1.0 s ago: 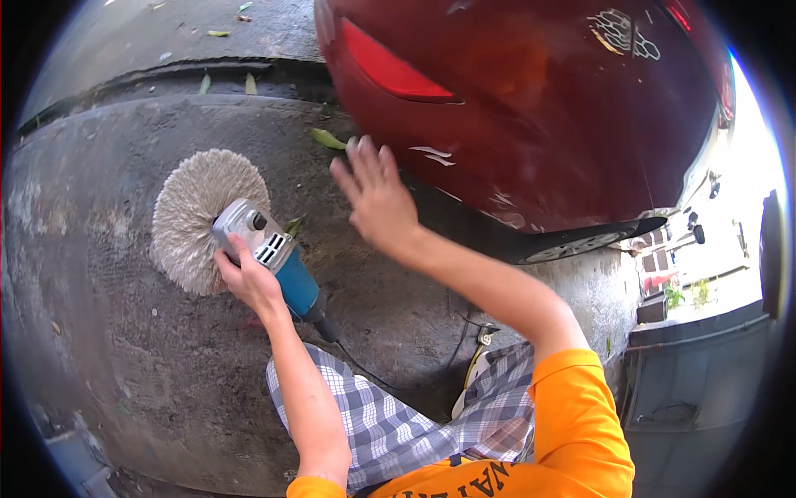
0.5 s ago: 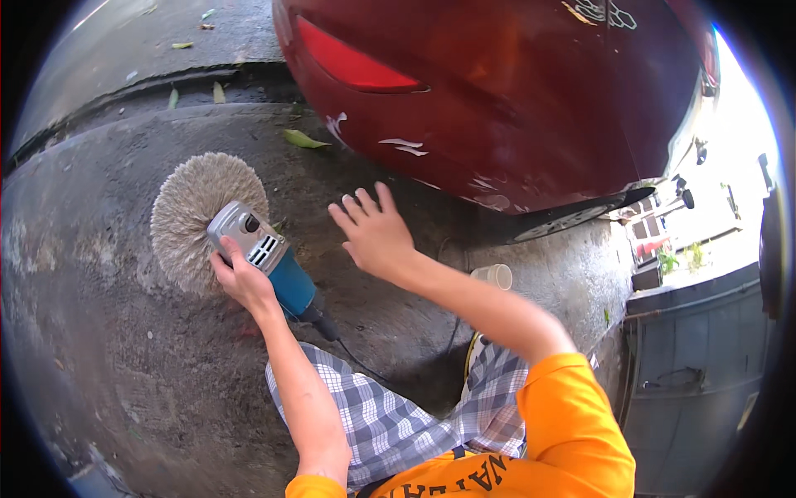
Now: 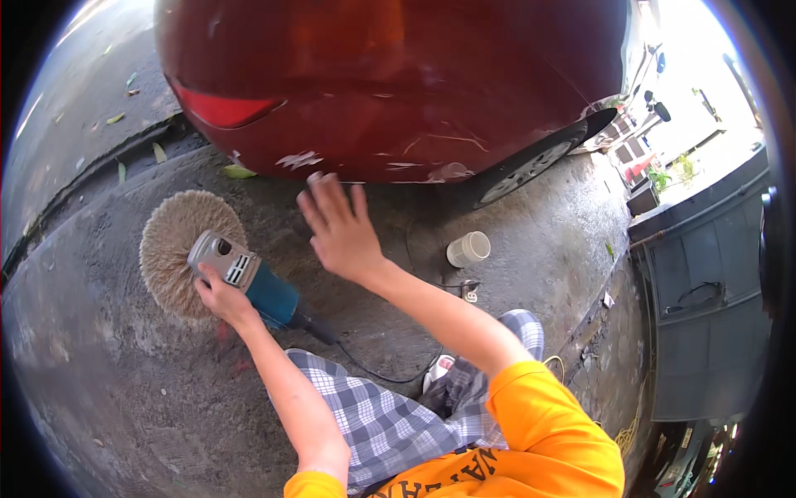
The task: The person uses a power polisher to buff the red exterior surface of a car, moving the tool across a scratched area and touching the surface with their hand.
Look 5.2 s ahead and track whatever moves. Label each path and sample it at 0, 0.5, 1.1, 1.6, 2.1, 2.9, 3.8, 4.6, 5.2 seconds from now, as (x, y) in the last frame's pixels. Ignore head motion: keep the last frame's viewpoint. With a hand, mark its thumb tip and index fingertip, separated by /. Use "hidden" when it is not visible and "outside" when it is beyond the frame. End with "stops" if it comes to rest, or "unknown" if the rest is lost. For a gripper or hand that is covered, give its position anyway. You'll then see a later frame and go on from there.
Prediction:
blue power polisher with wool pad: (230, 264) (228, 265) (188, 408) (179, 404) (222, 293) (240, 269) (201, 352) (208, 390) (275, 331)
left hand: (203, 263)/(217, 262) (197, 266)/(201, 263) (145, 448)/(136, 392) (138, 446)/(133, 399) (177, 304)/(189, 277) (196, 269)/(218, 265) (141, 373)/(160, 328) (147, 393)/(167, 349) (215, 349)/(222, 300)
right hand: (326, 236)/(318, 197) (362, 198)/(387, 168) (396, 189)/(417, 178) (256, 257)/(272, 193) (328, 228)/(396, 190) (358, 220)/(352, 188) (312, 268)/(313, 260) (307, 307)/(248, 313) (385, 384)/(370, 307)

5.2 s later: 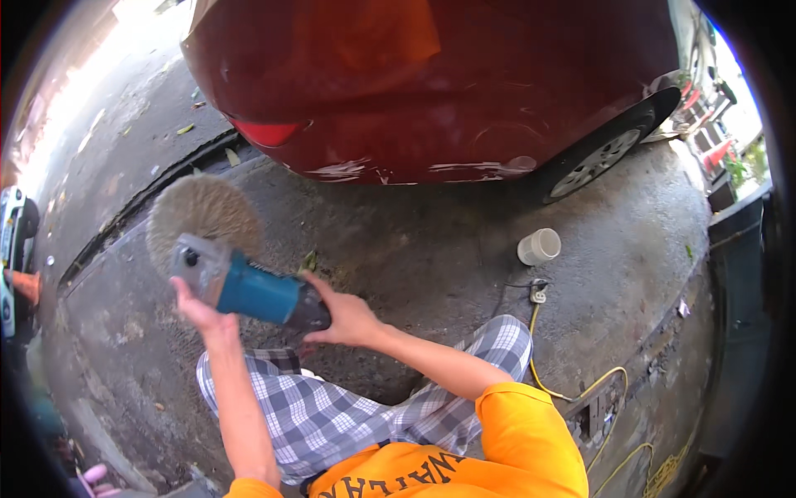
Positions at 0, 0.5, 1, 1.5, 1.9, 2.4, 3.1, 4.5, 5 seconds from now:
blue power polisher with wool pad: (216, 271) (358, 254) (339, 248) (360, 243) (379, 240) (298, 206) (355, 240) (376, 241) (282, 219)
left hand: (174, 273)/(193, 249) (305, 258)/(325, 238) (283, 249)/(310, 230) (313, 242)/(341, 224) (329, 237)/(362, 223) (246, 207)/(279, 185) (298, 229)/(334, 222) (314, 238)/(347, 229) (232, 210)/(262, 198)
right hand: (314, 344)/(311, 271) (427, 284)/(425, 243) (409, 275)/(407, 237) (434, 270)/(428, 234) (445, 264)/(442, 231) (366, 235)/(362, 198) (399, 294)/(417, 256) (422, 290)/(437, 248) (343, 284)/(356, 238)

